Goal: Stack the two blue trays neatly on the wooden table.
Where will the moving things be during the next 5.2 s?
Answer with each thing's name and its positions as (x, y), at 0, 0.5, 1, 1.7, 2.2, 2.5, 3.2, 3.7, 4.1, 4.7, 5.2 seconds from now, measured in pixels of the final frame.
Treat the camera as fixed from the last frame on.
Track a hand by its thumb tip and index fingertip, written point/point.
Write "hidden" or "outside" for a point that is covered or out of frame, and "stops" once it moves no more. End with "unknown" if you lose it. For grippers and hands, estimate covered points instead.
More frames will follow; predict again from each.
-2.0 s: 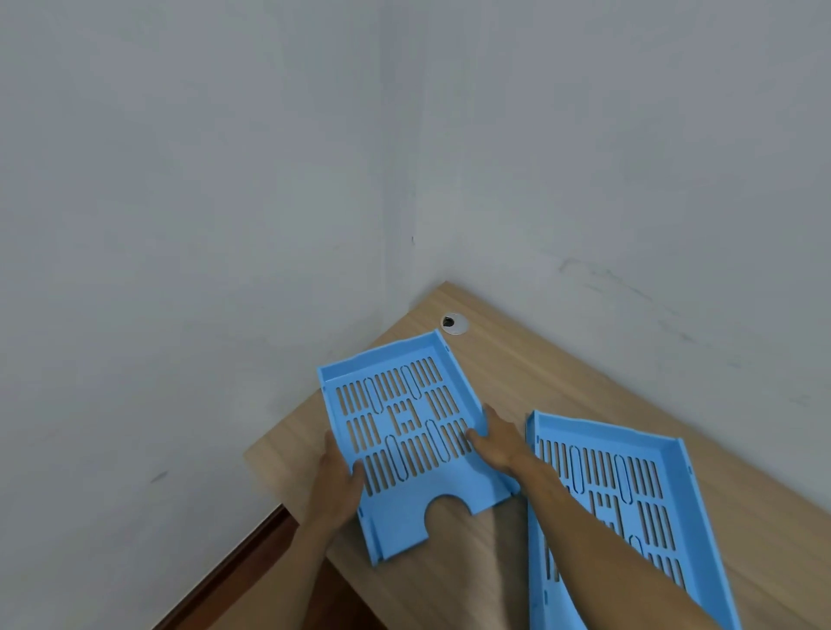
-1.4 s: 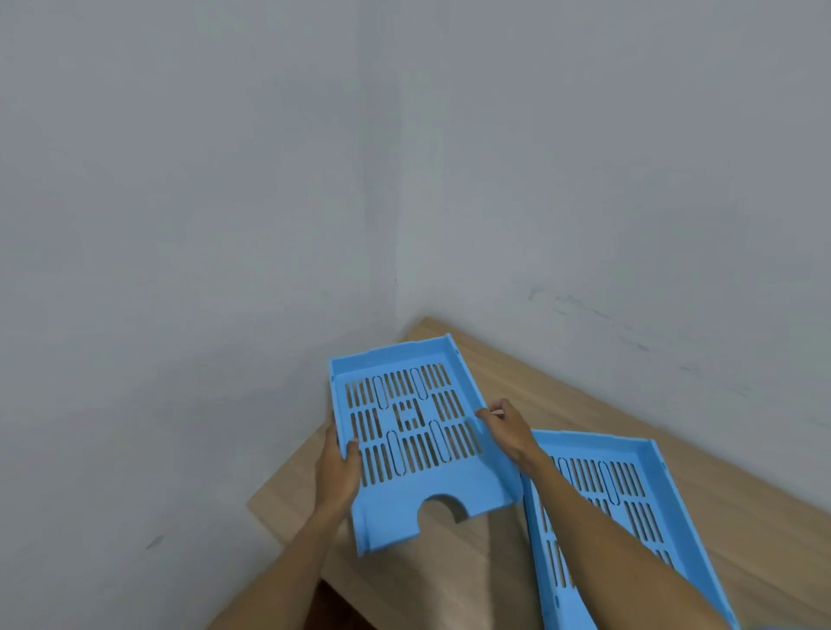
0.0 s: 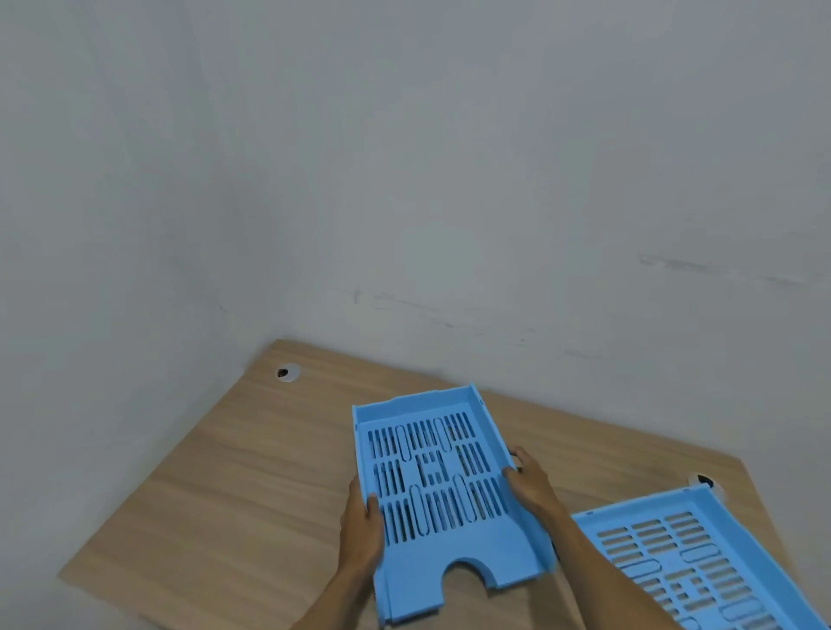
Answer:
blue slotted plastic tray: (441, 495) (443, 491) (440, 482) (429, 472) stops
blue slotted plastic tray: (695, 578) (695, 578) (695, 578) (695, 578) (695, 578) (704, 609) (718, 613) (725, 611) (710, 501) (511, 457) (423, 457)
left hand: (371, 493)/(371, 469) (375, 493)/(371, 471) (377, 477)/(373, 465) (374, 430)/(361, 420) (530, 444)/(524, 428) (603, 506)/(589, 482) (645, 528)/(609, 505) (641, 535)/(629, 540) (623, 416)/(612, 432) (440, 400)/(436, 396) (358, 415)/(371, 429)
right hand: (508, 470)/(498, 451) (509, 471)/(499, 452) (507, 475)/(500, 463) (490, 482)/(508, 489) (650, 540)/(684, 555) outside outside outside (819, 527)/(795, 533) (598, 447)/(577, 450) (504, 444)/(502, 433)

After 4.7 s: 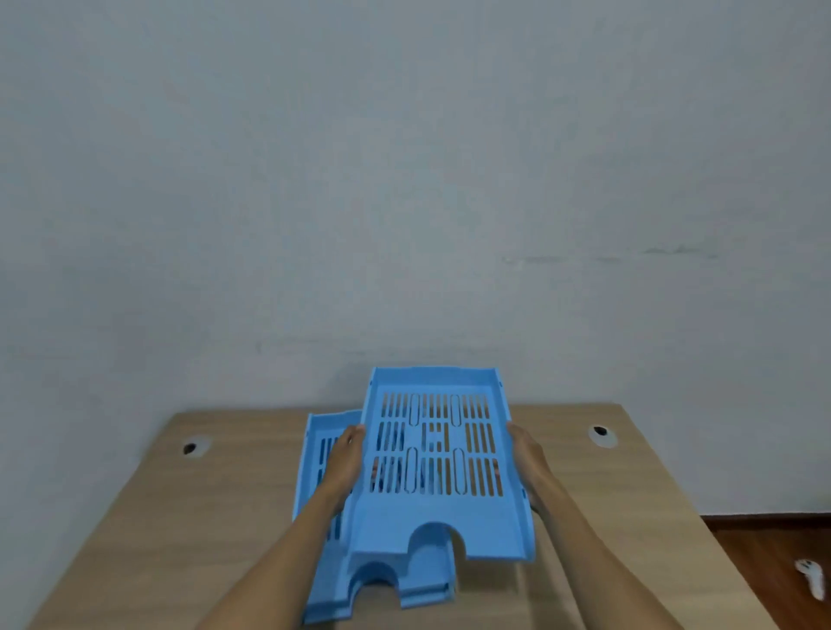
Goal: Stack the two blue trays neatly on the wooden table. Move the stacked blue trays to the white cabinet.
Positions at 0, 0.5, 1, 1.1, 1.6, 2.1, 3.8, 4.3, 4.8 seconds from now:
blue slotted plastic tray: (340, 507) (340, 507) (340, 507) (340, 507) (340, 507) (370, 494) (271, 558) outside hidden
blue slotted plastic tray: (351, 522) (351, 522) (351, 522) (351, 522) (351, 522) (366, 504) (260, 598) outside hidden
blue slotted plastic tray: (438, 459) (359, 486) (365, 482) (367, 482) (367, 479) (367, 477) (254, 545) outside hidden
left hand: (363, 425)/(359, 423) (283, 466)/(300, 475) (306, 461)/(292, 450) (311, 467)/(296, 453) (281, 480)/(309, 489) (298, 463)/(330, 478) (123, 561)/(189, 547) unknown
right hand: (507, 426)/(493, 434) (430, 448)/(427, 439) (431, 455)/(429, 441) (431, 453)/(427, 442) (455, 450)/(447, 463) (437, 446)/(414, 465) (345, 466)/(318, 489) unknown

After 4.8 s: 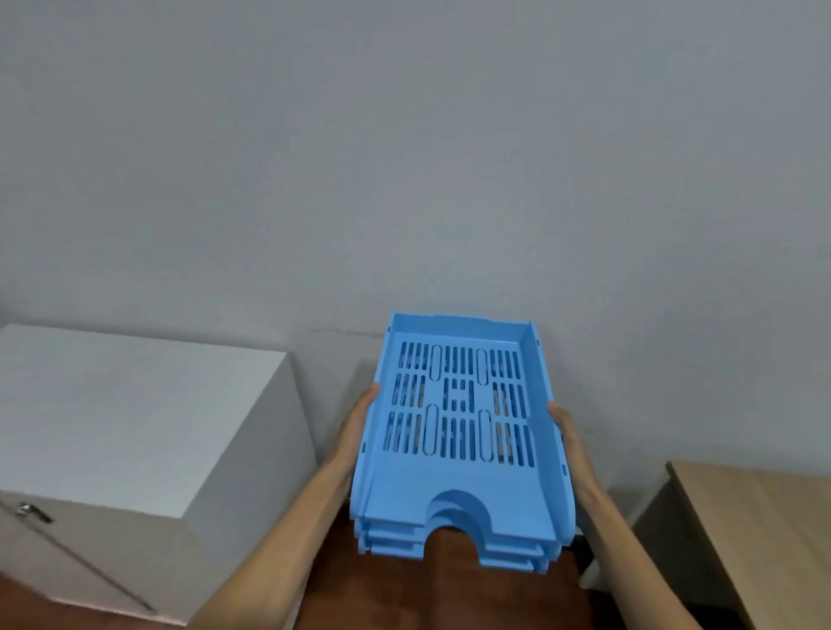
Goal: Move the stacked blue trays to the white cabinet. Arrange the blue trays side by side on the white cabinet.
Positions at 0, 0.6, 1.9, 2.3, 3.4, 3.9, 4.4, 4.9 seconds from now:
blue slotted plastic tray: (458, 440) (193, 436) hidden (161, 407) (172, 408) stops
blue slotted plastic tray: (457, 456) (200, 452) hidden (171, 424) (185, 426) stops
blue slotted plastic tray: (460, 422) (182, 418) hidden (134, 384) (128, 380) (101, 352) outside outside
left hand: (387, 385)/(407, 395) (78, 393)/(120, 401) unknown
right hand: (539, 403)/(518, 423) (258, 388)/(253, 411) unknown

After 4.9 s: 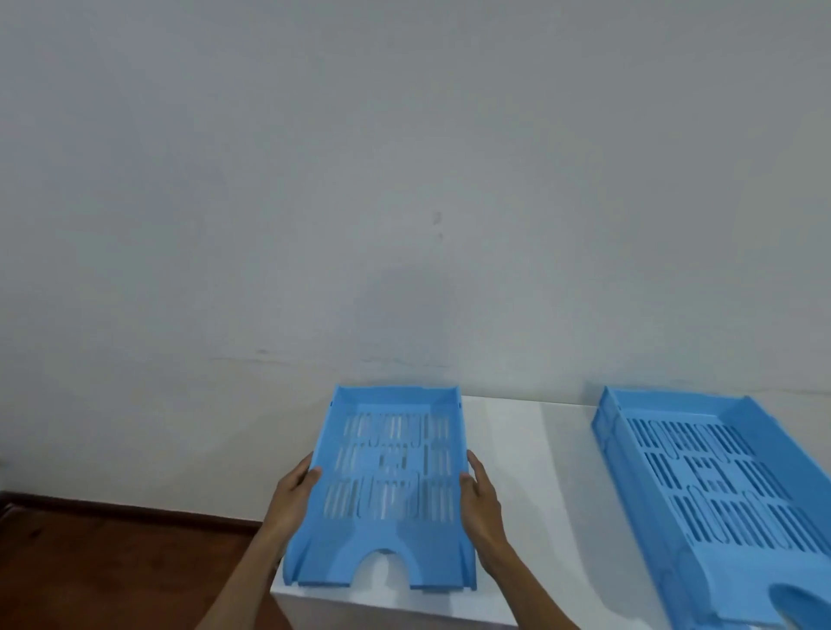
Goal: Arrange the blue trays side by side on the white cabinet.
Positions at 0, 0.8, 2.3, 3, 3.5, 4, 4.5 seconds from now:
blue slotted plastic tray: (721, 500) (721, 500) (731, 508) (572, 441) (551, 494) (547, 507) (546, 503)
blue slotted plastic tray: (702, 527) (702, 527) (702, 527) (702, 527) (702, 527) (702, 527) (715, 513)
left hand: (320, 472)/(330, 456) (313, 451)/(309, 438) (691, 526)/(686, 502) (505, 466)/(511, 429) (482, 510)/(467, 478) (478, 524)/(455, 478) (499, 522)/(464, 479)
right hand: (468, 474)/(467, 451) (455, 476)/(469, 455) outside (686, 474)/(682, 431) (658, 526)/(660, 488) (643, 538)/(656, 501) (620, 527)/(643, 493)

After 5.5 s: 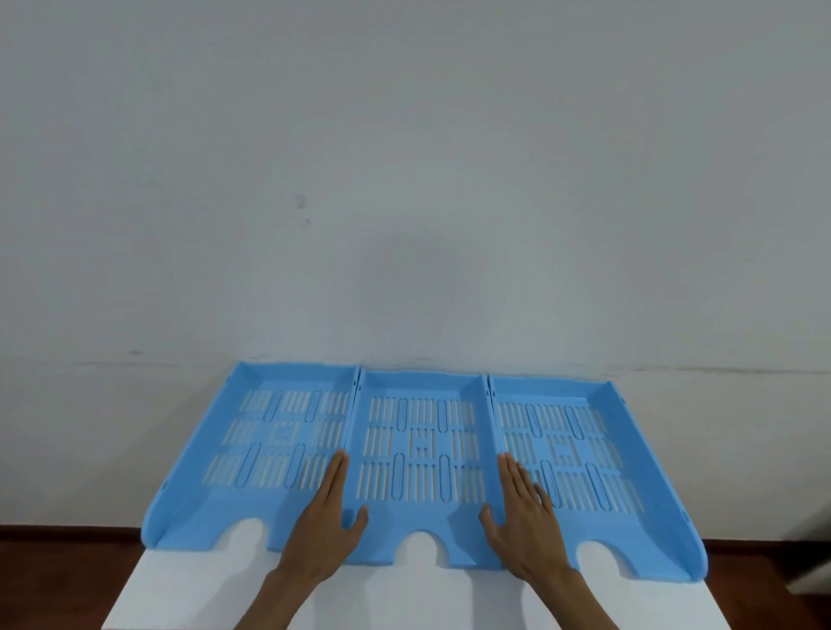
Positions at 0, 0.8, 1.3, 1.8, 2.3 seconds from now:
left hand: (369, 506)/(343, 449) (368, 461)/(342, 430) (362, 507)/(339, 453) (358, 506)/(351, 455) (361, 502)/(346, 449)
right hand: (488, 503)/(507, 453) (494, 458)/(505, 437) (495, 501)/(505, 465) (498, 503)/(503, 464) (489, 496)/(502, 463)

